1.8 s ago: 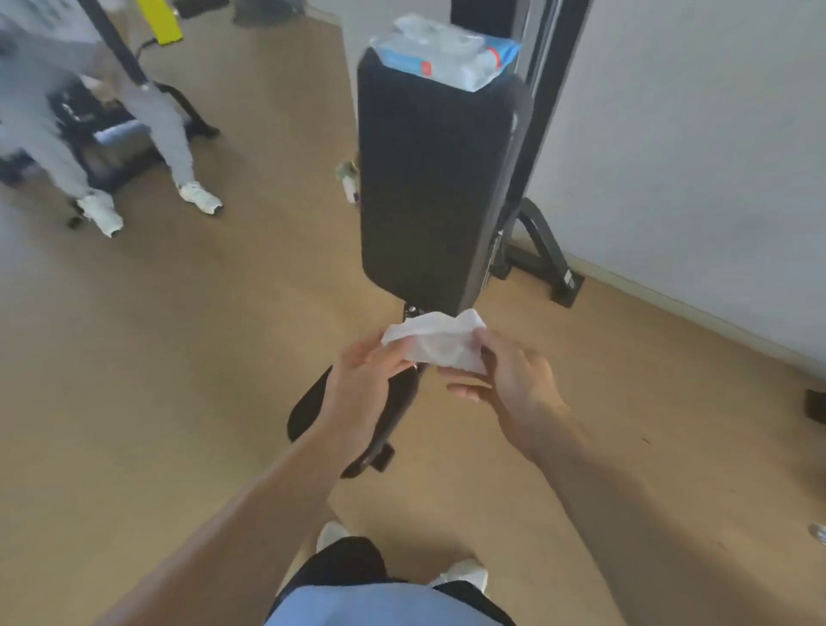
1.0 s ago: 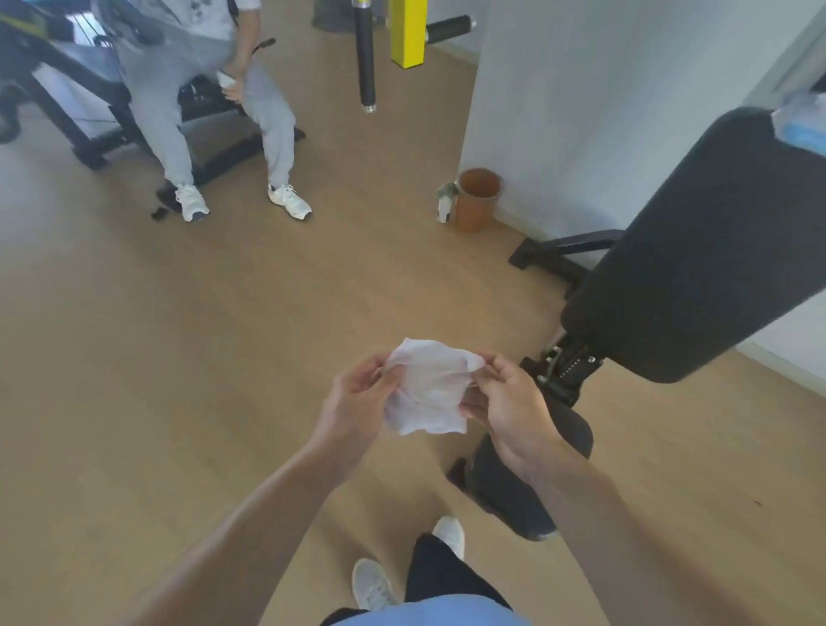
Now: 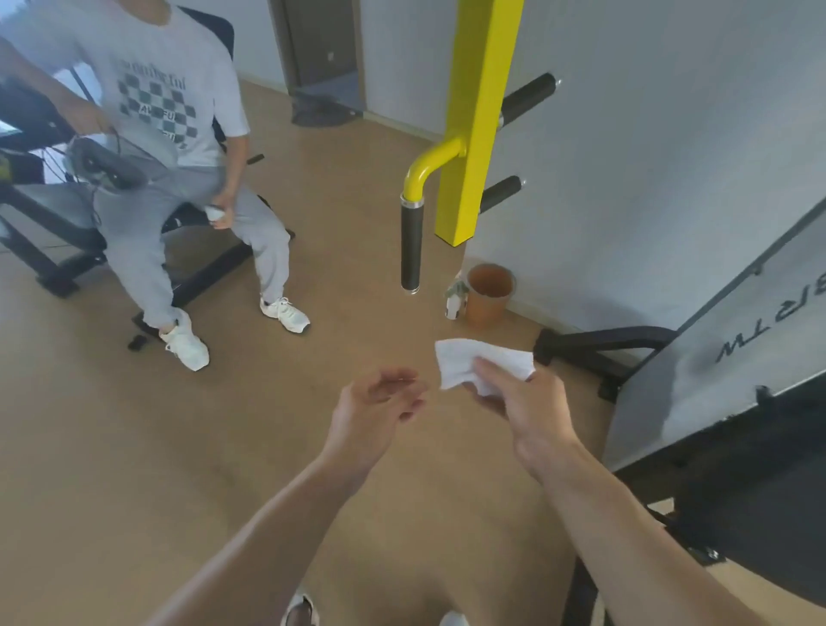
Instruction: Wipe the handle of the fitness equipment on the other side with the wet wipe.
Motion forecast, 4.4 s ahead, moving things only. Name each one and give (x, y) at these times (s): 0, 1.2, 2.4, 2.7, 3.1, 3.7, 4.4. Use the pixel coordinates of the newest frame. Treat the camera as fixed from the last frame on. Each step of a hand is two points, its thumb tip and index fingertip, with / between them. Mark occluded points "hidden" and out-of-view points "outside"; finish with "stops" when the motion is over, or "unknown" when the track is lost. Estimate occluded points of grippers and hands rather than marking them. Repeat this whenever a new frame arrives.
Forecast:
white wet wipe: (478, 363) (389, 231) (379, 225) (375, 237) (379, 240) (379, 247) (387, 265)
left hand: (422, 387)/(419, 378) (401, 190)/(413, 171) (406, 187)/(416, 180) (410, 188)/(420, 183) (405, 188)/(418, 182) (405, 190)/(418, 180) (408, 190)/(412, 174)
right hand: (473, 365)/(478, 364) (389, 239)/(380, 229) (397, 210)/(390, 213) (390, 227)/(375, 237) (389, 225)/(384, 243) (385, 238)/(386, 255) (394, 255)/(396, 265)

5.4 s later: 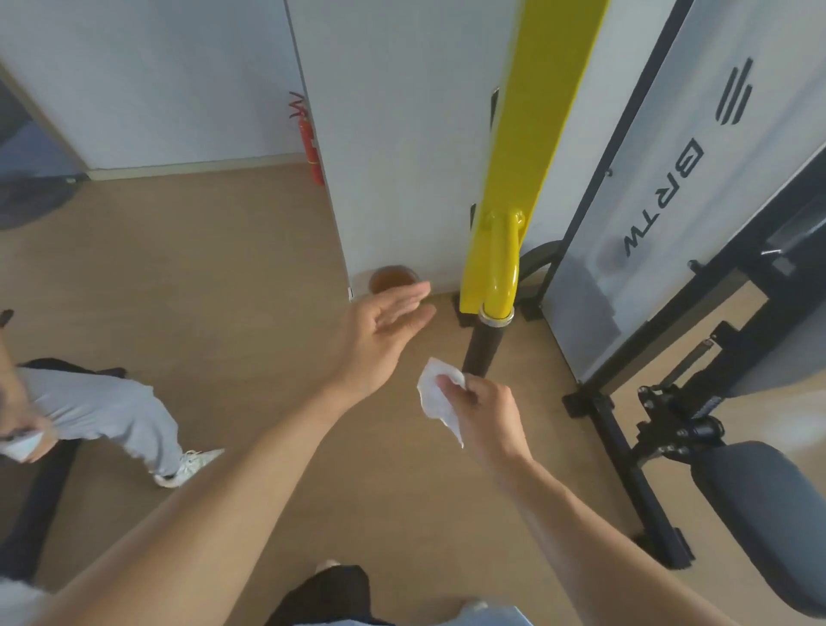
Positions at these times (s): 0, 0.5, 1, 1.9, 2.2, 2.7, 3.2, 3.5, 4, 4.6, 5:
white wet wipe: (439, 394) (349, 254) (447, 57) (500, 119) (501, 134) (522, 157) (517, 149) (513, 128) (509, 128) (488, 195) (476, 202)
left hand: (432, 311)/(430, 289) (338, 248)/(348, 248) (430, 131)/(439, 143) (519, 81)/(534, 93) (513, 87)/(527, 94) (513, 81)/(533, 87) (515, 78)/(534, 86) (508, 77)/(526, 84) (506, 78)/(526, 84) (485, 120)/(513, 123) (483, 197)/(500, 202)
right hand: (445, 382)/(470, 417) (359, 236)/(344, 247) (450, 54)/(451, 47) (507, 124)/(501, 115) (499, 139)/(501, 140) (518, 172)/(527, 162) (517, 149)/(528, 164) (508, 125)/(531, 146) (505, 112)/(534, 150) (486, 201)/(490, 197) (468, 205)/(485, 203)

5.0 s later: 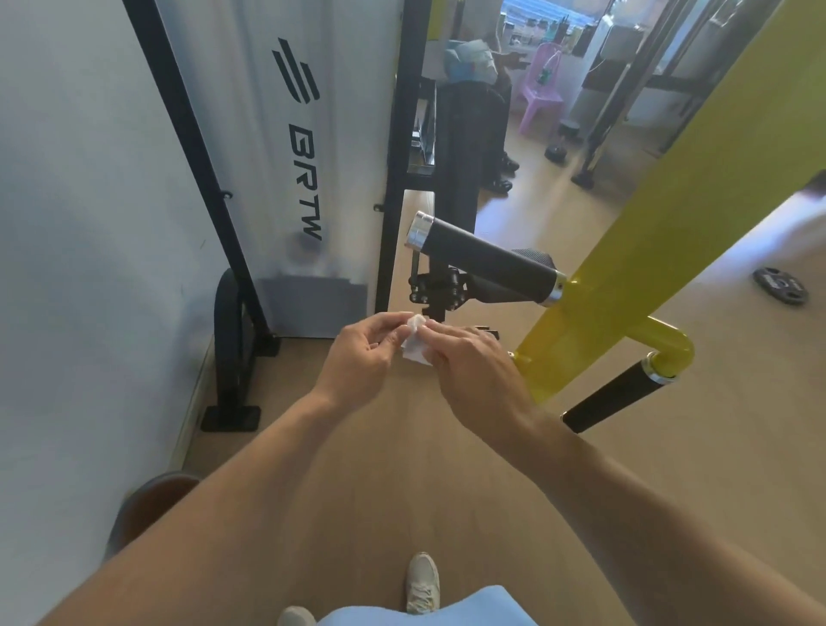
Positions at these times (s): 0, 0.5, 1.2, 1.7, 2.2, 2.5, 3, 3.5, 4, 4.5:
white wet wipe: (414, 339) (416, 339) (426, 345) (466, 356) (437, 353) (421, 352) (439, 361) (422, 358) (440, 367) (456, 358)
right hand: (423, 350)/(414, 329) (444, 366)/(424, 318) (434, 364)/(428, 326) (482, 352)/(477, 341) (449, 354)/(444, 345) (442, 356)/(430, 337) (457, 360)/(464, 359) (437, 363)/(441, 360) (458, 361)/(451, 346) (473, 349)/(460, 338)

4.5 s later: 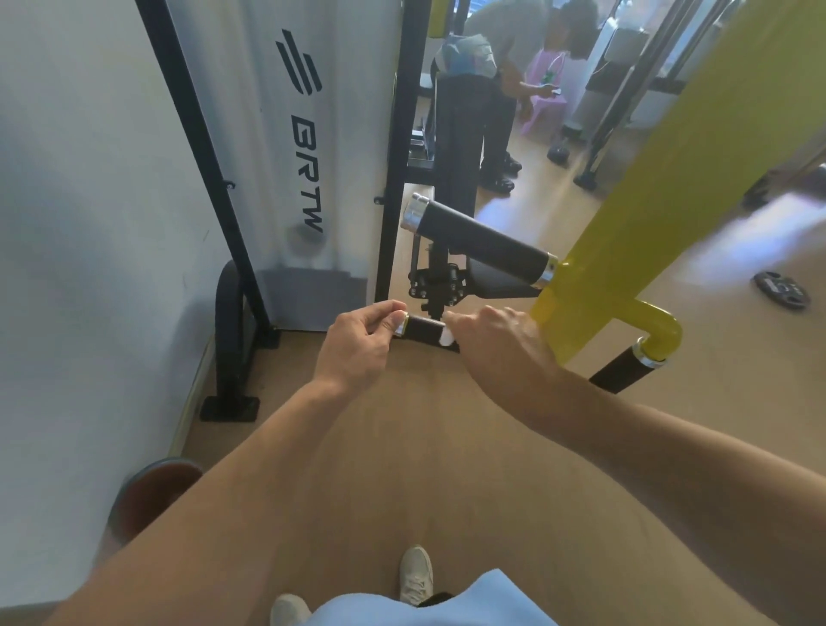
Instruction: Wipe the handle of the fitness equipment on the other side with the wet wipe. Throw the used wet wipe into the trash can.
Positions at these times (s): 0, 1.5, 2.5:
white wet wipe: (447, 336) (255, 477) (40, 495)
left hand: (401, 311)/(404, 302) (234, 464)/(253, 463) (40, 495)/(23, 519)
right hand: (462, 327)/(451, 317) (266, 454)/(231, 480) (48, 489)/(50, 490)

